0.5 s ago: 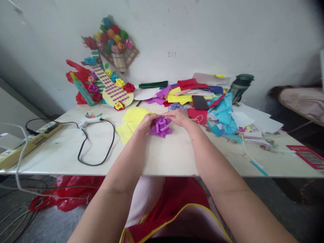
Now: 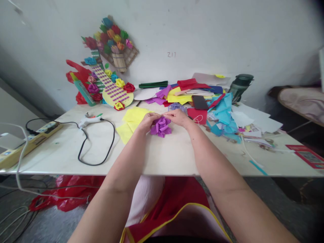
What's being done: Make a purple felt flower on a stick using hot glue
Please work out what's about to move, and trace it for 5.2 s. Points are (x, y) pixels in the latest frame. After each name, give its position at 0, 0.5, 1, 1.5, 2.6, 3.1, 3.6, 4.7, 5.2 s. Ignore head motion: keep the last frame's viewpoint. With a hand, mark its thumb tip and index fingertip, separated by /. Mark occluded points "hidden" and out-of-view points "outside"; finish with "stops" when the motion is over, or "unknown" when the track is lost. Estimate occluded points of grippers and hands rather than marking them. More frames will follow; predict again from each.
thin wooden stick: (170, 116) (172, 117) (174, 117) (175, 117) (175, 118) (175, 118) stops

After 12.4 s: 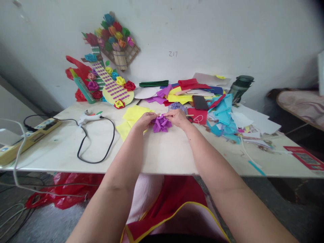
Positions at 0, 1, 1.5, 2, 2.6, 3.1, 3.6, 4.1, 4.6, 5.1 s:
purple paper flower: (162, 124) (163, 121) (160, 119) (157, 118) (159, 121) (158, 124) stops
thin wooden stick: (177, 115) (179, 114) (177, 112) (180, 110) (175, 113) (171, 116) (167, 117) stops
left hand: (162, 116)/(157, 119) (164, 120)/(161, 114) (161, 119)/(158, 112) (158, 116)/(155, 111) (159, 118)/(157, 113) (160, 120)/(159, 116) stops
right hand: (165, 117)/(161, 116) (166, 115)/(164, 114) (171, 114)/(170, 113) (174, 112)/(174, 111) (173, 114)/(172, 114) (171, 117)/(169, 116) (167, 118)/(162, 116) (167, 117)/(160, 114) (165, 118)/(158, 115) (163, 116)/(159, 114)

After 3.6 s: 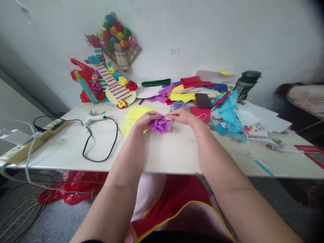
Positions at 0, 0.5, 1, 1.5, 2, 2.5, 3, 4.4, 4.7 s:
purple paper flower: (160, 125) (160, 125) (161, 125) (162, 124) (164, 125) stops
thin wooden stick: (170, 115) (167, 114) (169, 115) (168, 114) (177, 115) (180, 115) stops

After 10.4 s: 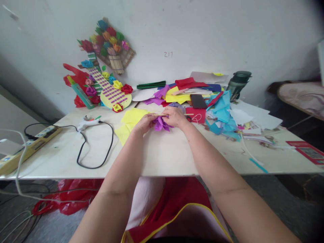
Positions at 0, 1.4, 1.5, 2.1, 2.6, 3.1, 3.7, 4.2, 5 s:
purple paper flower: (161, 124) (165, 116) (165, 117) (164, 120) (157, 115) (160, 115) (163, 116) (163, 121) (162, 123)
thin wooden stick: (171, 115) (170, 106) (170, 106) (171, 107) (171, 108) (169, 109) (163, 113) stops
left hand: (160, 117)/(160, 117) (156, 110)/(158, 109) (156, 109)/(159, 112) (159, 113)/(158, 116) (151, 111)/(152, 112) (153, 110)/(155, 111) (155, 110)/(157, 111) (161, 114)/(160, 114) (160, 118)/(160, 114)
right hand: (163, 116)/(161, 117) (170, 113)/(166, 110) (170, 113)/(166, 109) (167, 111)/(165, 106) (167, 109)/(170, 114) (166, 111)/(168, 111) (168, 110)/(169, 113) (166, 115)/(167, 116) (166, 115)/(166, 117)

